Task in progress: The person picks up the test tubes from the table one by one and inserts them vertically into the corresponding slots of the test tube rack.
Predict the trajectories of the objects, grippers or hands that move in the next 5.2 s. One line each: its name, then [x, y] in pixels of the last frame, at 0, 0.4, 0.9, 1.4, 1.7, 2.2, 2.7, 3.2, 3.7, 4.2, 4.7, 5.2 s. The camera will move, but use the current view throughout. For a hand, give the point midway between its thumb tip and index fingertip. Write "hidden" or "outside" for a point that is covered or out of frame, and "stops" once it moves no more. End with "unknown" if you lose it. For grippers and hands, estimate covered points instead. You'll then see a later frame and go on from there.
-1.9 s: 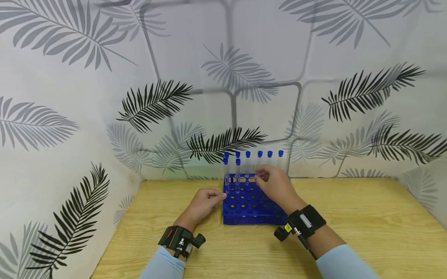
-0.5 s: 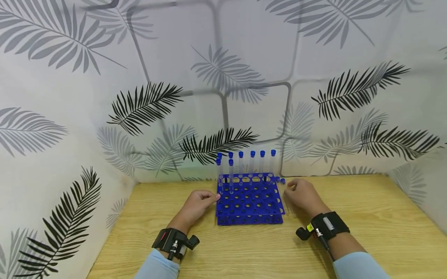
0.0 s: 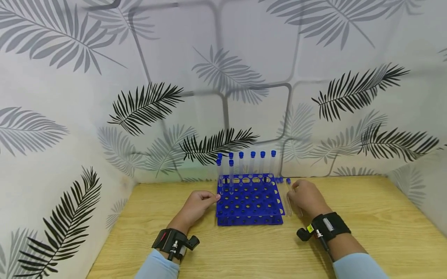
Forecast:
clear test tube with blue cap: [293, 197] [295, 194] [296, 184] [290, 165] [273, 166] [246, 169] [242, 176] stops
right hand: [288, 187] [289, 184] [291, 172] [287, 158] [272, 157] [246, 160] [242, 168] [241, 171] [252, 173] [276, 174] [281, 182] [283, 186]

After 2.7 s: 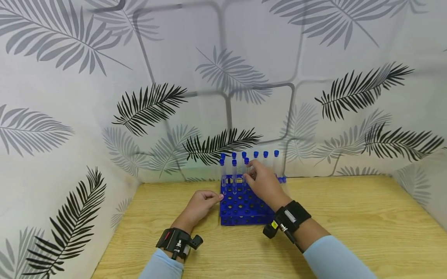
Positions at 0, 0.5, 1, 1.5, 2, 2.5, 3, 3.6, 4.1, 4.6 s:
clear test tube with blue cap: [289, 198] [289, 198] [289, 198] [289, 198] [289, 197] [290, 197] [295, 196] [296, 195] [297, 185] [299, 172]
right hand: [244, 168] [243, 171] [255, 172] [279, 174] [284, 181] [286, 186] [291, 187] [292, 188] [291, 174] [292, 164]

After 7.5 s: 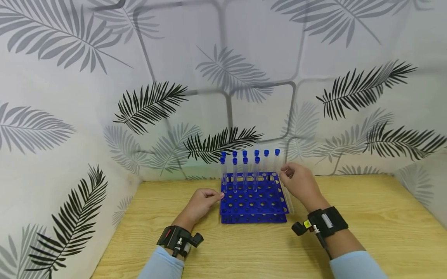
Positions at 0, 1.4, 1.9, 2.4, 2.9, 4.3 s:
clear test tube with blue cap: [288, 196] [290, 196] [289, 195] [290, 193] [292, 179] [268, 171]
right hand: [278, 170] [286, 186] [285, 187] [286, 184] [285, 169] [266, 167]

